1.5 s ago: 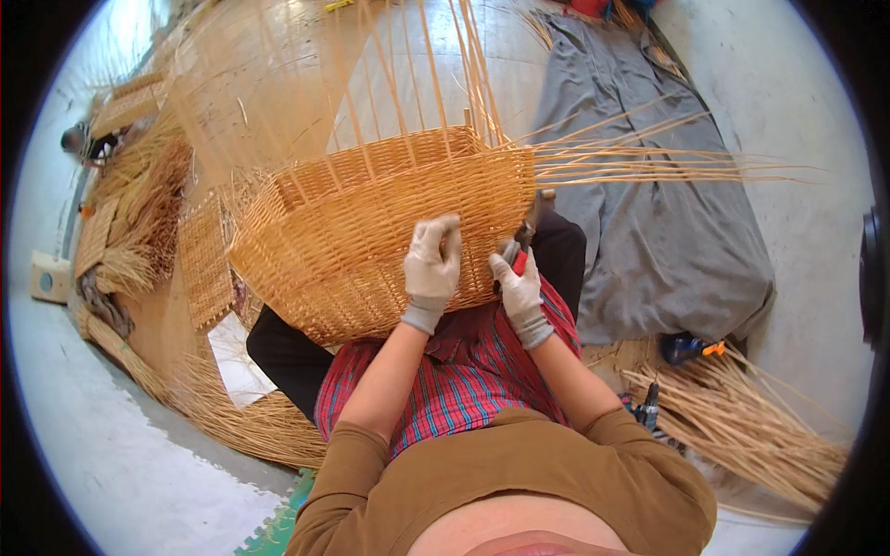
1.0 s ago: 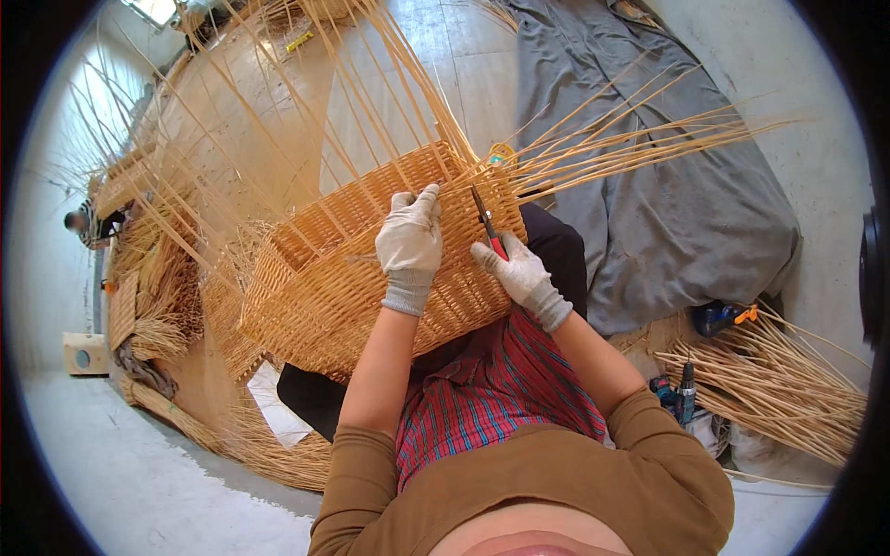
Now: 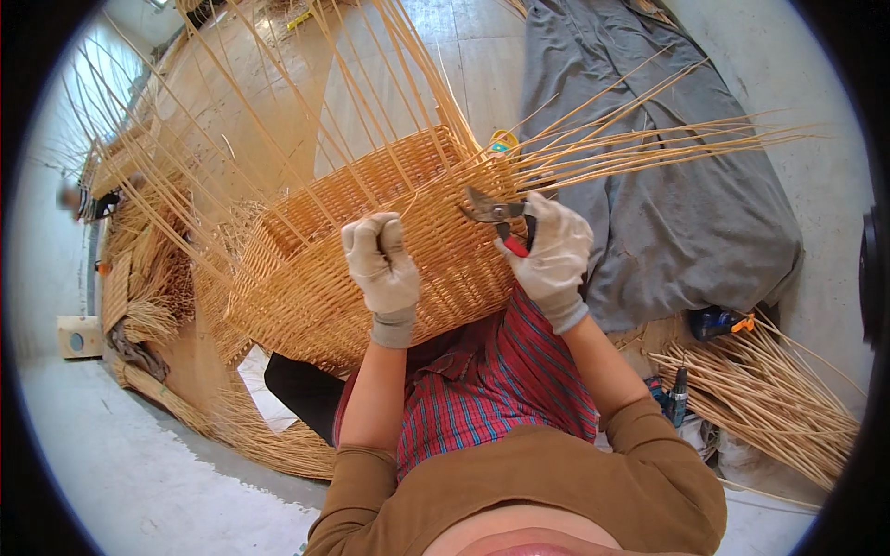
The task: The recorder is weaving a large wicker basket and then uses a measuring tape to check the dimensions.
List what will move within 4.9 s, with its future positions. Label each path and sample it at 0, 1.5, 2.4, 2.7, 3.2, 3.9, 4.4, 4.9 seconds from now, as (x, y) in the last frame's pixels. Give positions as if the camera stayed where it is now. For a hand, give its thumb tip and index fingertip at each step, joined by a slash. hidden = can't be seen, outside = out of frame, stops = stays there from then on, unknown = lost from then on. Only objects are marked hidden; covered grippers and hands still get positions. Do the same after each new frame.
red-handled pruning shears: (501, 218) (479, 154) (306, 219) (323, 221) (638, 263) (619, 259) stops
tape measure: hidden hidden hidden hidden hidden hidden (441, 236) (521, 132)
left hand: (402, 219)/(399, 215) (442, 226)/(442, 191) (301, 283)/(281, 262) (306, 282)/(288, 256) (426, 315)/(427, 306) (433, 313)/(425, 292) (319, 320)/(324, 320) (233, 293)/(238, 298)
right hand: (505, 245)/(539, 193) (518, 155)/(507, 118) (312, 179)/(296, 176) (343, 187)/(326, 179) (629, 265)/(653, 246) (464, 321)/(445, 298) (457, 238)/(458, 213) (527, 122)/(543, 116)

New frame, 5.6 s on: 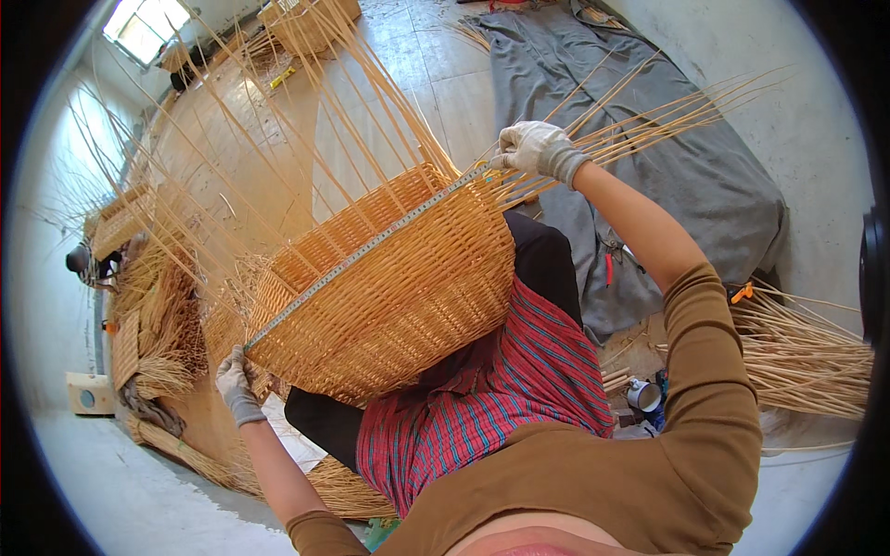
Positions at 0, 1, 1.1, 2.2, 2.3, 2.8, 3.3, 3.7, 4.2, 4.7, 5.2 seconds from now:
large unfinished wicker basket: (382, 289) (382, 257) (381, 257) (366, 261) (373, 258) stops
tape measure: (501, 160) (518, 221) (518, 220) (445, 364) (442, 369) (450, 372) (455, 378) (457, 381) (453, 384) (440, 361) hidden
left hand: (234, 343)/(241, 357) (318, 354)/(307, 351) (318, 354)/(307, 352) (374, 354)/(349, 342) (405, 347)/(409, 334) (426, 350)/(437, 346) (434, 350)/(446, 348) (438, 350)/(449, 348) (436, 353)/(448, 351) (417, 347)/(425, 342) (395, 148)/(380, 134)
right hand: (494, 166)/(510, 153) (510, 216)/(511, 224) (510, 213)/(507, 224) (425, 349)/(425, 359) (426, 361)/(430, 371) (433, 369)/(436, 374) (440, 367)/(442, 370) (441, 366)/(441, 368) (439, 368)/(439, 371) (432, 359)/(430, 360) (429, 348)/(434, 343)

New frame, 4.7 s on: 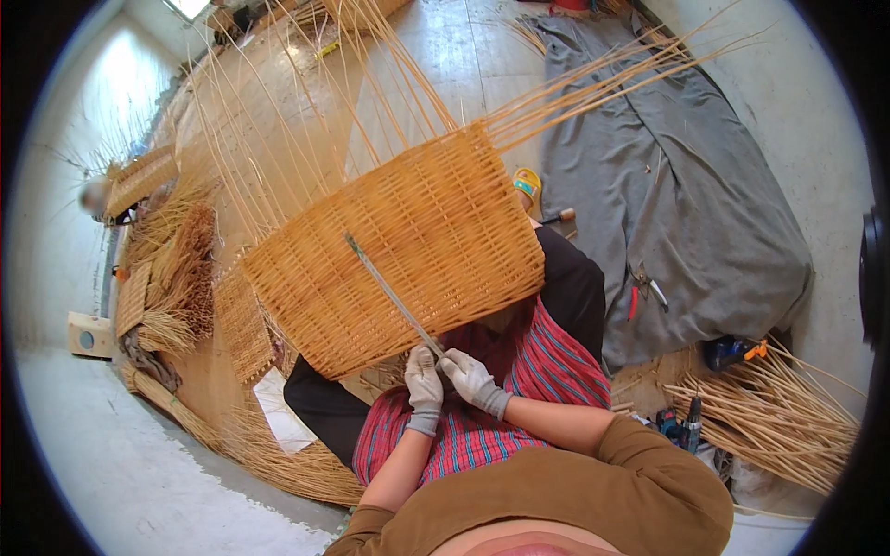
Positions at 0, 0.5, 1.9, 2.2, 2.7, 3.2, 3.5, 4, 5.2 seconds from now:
large unfinished wicker basket: (399, 250) (399, 244) (357, 162) (344, 166) (363, 136) (345, 158) (351, 179) (364, 258) (353, 257)
tape measure: (451, 366) hidden hidden hidden hidden hidden hidden hidden (523, 436)
left hand: (430, 349)/(438, 344) (441, 140)/(426, 122) (288, 234)/(281, 235) (288, 203)/(272, 212) (291, 181)/(276, 185) (287, 210)/(269, 210) (303, 258)/(281, 255) (346, 359)/(320, 346) (372, 267)/(346, 220)
right hand: (442, 362)/(441, 363) (441, 350)/(447, 345) (536, 338)/(541, 331) (538, 319)/(542, 315) (553, 317)/(560, 313) (637, 210)/(642, 187) (496, 269)/(495, 246) (440, 322)/(441, 326) (365, 224)/(381, 200)

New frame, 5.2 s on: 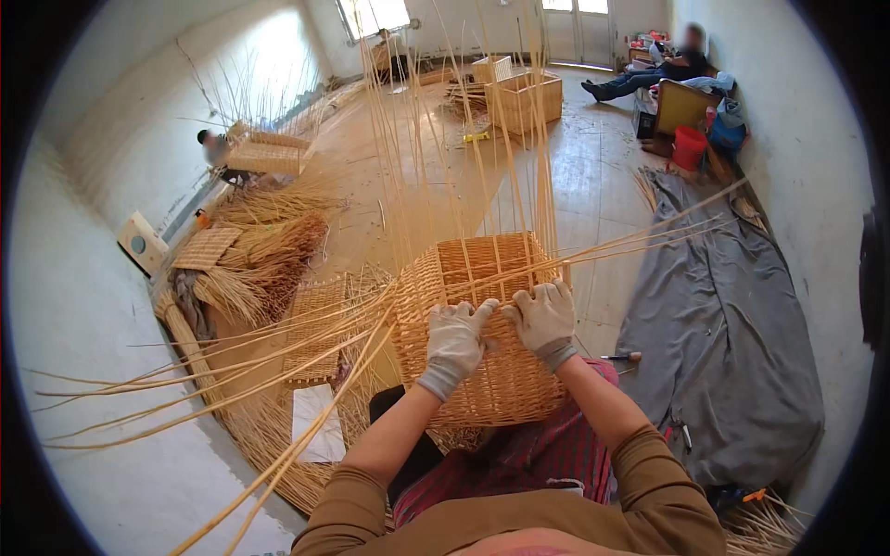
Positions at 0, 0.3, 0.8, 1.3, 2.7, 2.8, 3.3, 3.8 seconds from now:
large unfinished wicker basket: (480, 331) (482, 336) (477, 337) (482, 336) (493, 345) stops
left hand: (494, 344)/(489, 301) (483, 342)/(484, 304) (477, 415)/(481, 380) (481, 425)/(482, 394) (368, 396)/(384, 386) (380, 403)/(375, 382) (391, 376)/(394, 369) (400, 412)/(391, 374)
right hand: (506, 311)/(523, 298) (495, 308)/(524, 302) (506, 373)/(506, 334) (506, 398)/(501, 366) (362, 443)/(348, 432) (367, 440)/(358, 432) (377, 407)/(388, 404) (392, 506)/(403, 484)

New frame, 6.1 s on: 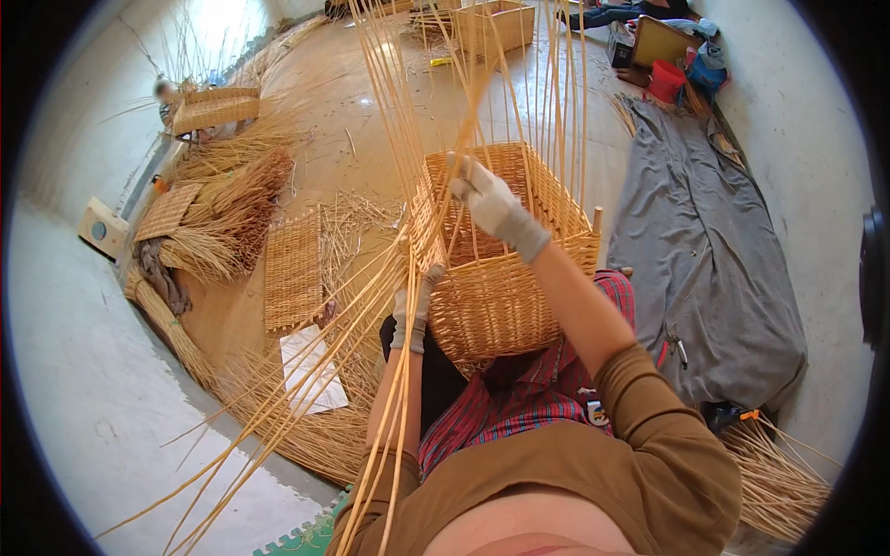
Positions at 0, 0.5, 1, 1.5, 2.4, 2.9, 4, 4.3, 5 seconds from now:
left hand: (436, 267)/(434, 266) (403, 271)/(402, 265) (423, 271)/(414, 274) (477, 247)/(476, 260) (525, 232)/(519, 237) (530, 228)/(524, 243) (375, 303)/(375, 293) (435, 296)/(429, 275) (459, 248)/(457, 260)
right hand: (451, 188)/(448, 183) (413, 176)/(418, 131) (549, 241)/(548, 229) (492, 196)/(482, 184) (551, 167)/(547, 131) (587, 190)/(588, 171) (439, 309)/(422, 310) (520, 235)/(515, 227) (548, 238)/(543, 223)

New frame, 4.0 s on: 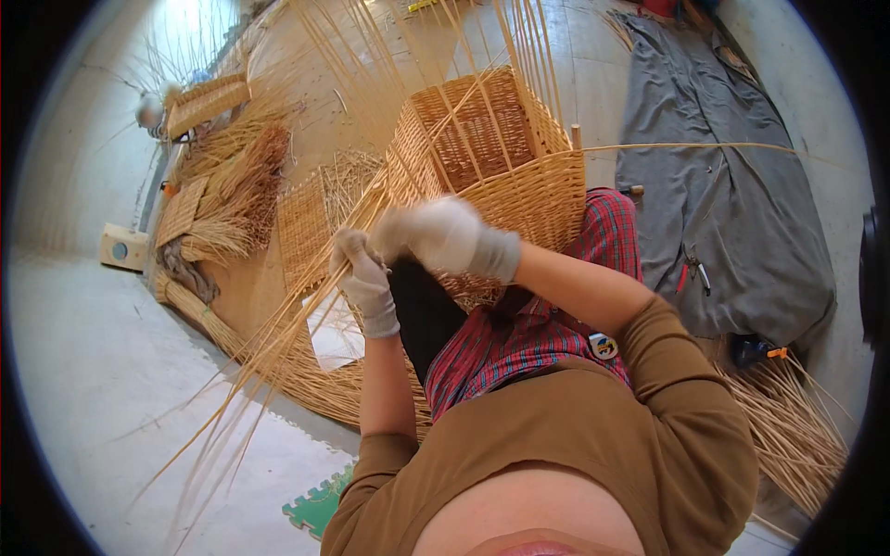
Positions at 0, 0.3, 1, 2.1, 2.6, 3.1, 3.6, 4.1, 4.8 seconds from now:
left hand: (368, 237)/(369, 228) (437, 228)/(429, 207) (459, 178)/(459, 190) (546, 192)/(555, 159) (393, 270)/(398, 248) (377, 241)/(375, 222) (432, 199)/(431, 201) (428, 208)/(421, 205) (472, 219)/(481, 184)
right hand: (431, 237)/(413, 240) (518, 160)/(512, 153) (545, 161)/(540, 146) (607, 149)/(601, 123) (403, 336)/(393, 327) (529, 151)/(515, 167) (431, 119)/(418, 109) (533, 212)/(504, 214) (541, 155)/(533, 108)

